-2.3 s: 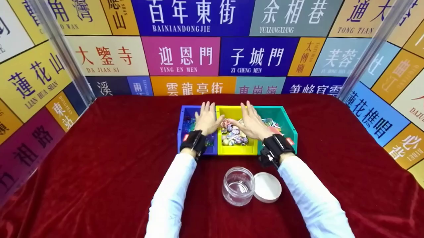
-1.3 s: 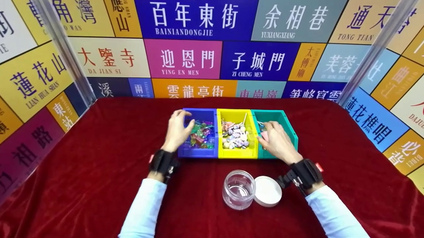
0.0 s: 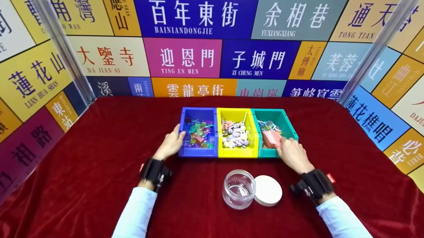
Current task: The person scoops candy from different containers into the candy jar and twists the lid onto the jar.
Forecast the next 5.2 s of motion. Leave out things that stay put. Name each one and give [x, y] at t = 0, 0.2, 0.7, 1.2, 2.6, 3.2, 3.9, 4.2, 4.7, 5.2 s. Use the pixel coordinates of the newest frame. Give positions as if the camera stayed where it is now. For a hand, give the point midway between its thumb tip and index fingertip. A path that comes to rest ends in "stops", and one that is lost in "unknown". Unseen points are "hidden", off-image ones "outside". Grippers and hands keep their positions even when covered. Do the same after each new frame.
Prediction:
pink plastic scoop: [273, 138] [274, 139] [277, 138] [281, 134] [274, 135] [270, 132] [271, 130] [272, 130] [274, 131] [276, 132]
right hand: [283, 142] [285, 140] [291, 143] [294, 132] [284, 138] [280, 137] [281, 133] [281, 133] [284, 134] [286, 137]

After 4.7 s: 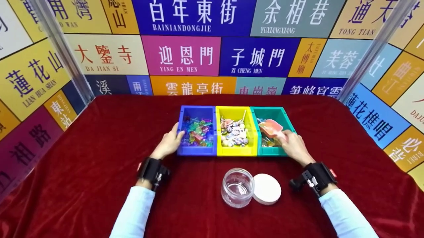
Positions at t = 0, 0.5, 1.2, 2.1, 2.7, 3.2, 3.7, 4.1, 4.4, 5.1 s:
pink plastic scoop: [274, 130] [275, 130] [278, 133] [270, 149] [264, 171] stops
left hand: [185, 124] [185, 123] [190, 118] [230, 157] [238, 177] [239, 181] stops
right hand: [283, 132] [285, 135] [288, 138] [285, 154] [280, 171] stops

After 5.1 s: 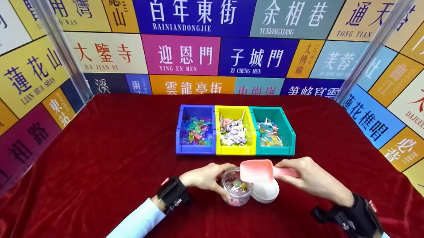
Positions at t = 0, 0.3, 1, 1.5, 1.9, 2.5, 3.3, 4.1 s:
pink plastic scoop: [262, 171] [262, 171] [257, 140] [246, 136] [244, 137] [241, 138] [242, 136] [238, 139]
left hand: [238, 179] [237, 179] [215, 142] [185, 125] stops
right hand: [278, 172] [278, 171] [271, 142] [258, 133] [255, 131] [248, 131] stops

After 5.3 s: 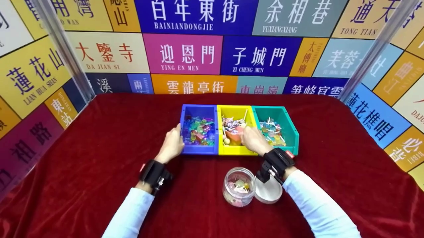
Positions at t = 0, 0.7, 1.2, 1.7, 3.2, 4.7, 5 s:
pink plastic scoop: [237, 134] [237, 130] [240, 129] [244, 127] [263, 138] [268, 170] [267, 170]
left hand: [185, 127] [185, 127] [185, 127] [188, 125] [237, 171] [241, 179] [241, 179]
right hand: [247, 134] [244, 133] [248, 132] [254, 130] [278, 142] [284, 169] [284, 169]

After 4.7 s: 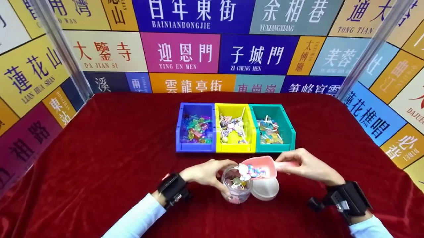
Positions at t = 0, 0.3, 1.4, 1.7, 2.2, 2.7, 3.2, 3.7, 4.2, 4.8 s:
pink plastic scoop: [264, 167] [264, 167] [262, 168] [262, 167] [261, 167] [254, 162] [237, 137] [213, 128] [206, 133] [203, 134]
left hand: [238, 176] [238, 176] [237, 176] [237, 176] [236, 175] [227, 159] [192, 123] [182, 123] stops
right hand: [280, 166] [280, 166] [277, 168] [278, 168] [277, 167] [272, 161] [253, 138] [227, 127] [217, 129] [212, 123]

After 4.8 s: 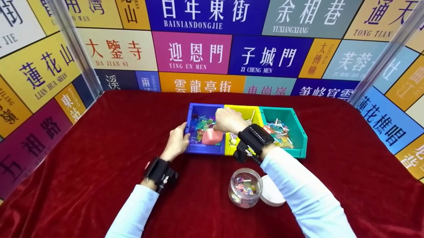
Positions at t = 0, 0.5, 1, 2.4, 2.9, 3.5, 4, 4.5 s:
pink plastic scoop: [213, 136] [212, 135] [210, 136] [204, 136] [204, 133] [204, 131] [205, 128] [207, 125]
right hand: [222, 124] [222, 124] [221, 127] [213, 135] [213, 134] [211, 129] stops

